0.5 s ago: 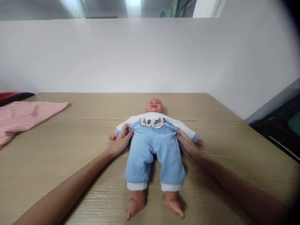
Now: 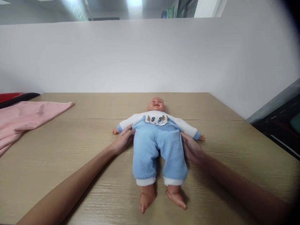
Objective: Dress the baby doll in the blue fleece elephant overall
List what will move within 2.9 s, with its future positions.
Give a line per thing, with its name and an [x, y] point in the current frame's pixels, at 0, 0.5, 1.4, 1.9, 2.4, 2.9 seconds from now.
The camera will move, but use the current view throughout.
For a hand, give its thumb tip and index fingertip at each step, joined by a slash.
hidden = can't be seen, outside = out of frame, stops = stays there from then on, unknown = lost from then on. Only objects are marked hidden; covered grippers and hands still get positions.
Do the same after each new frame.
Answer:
blue fleece elephant overall: [158, 145] [158, 150] [157, 150] [158, 150] [160, 152] [159, 153]
left hand: [138, 131]/[140, 129] [137, 129]/[139, 128] [142, 130]/[140, 132] [141, 125]/[142, 126] [139, 127]/[139, 130] [137, 126]/[137, 128]

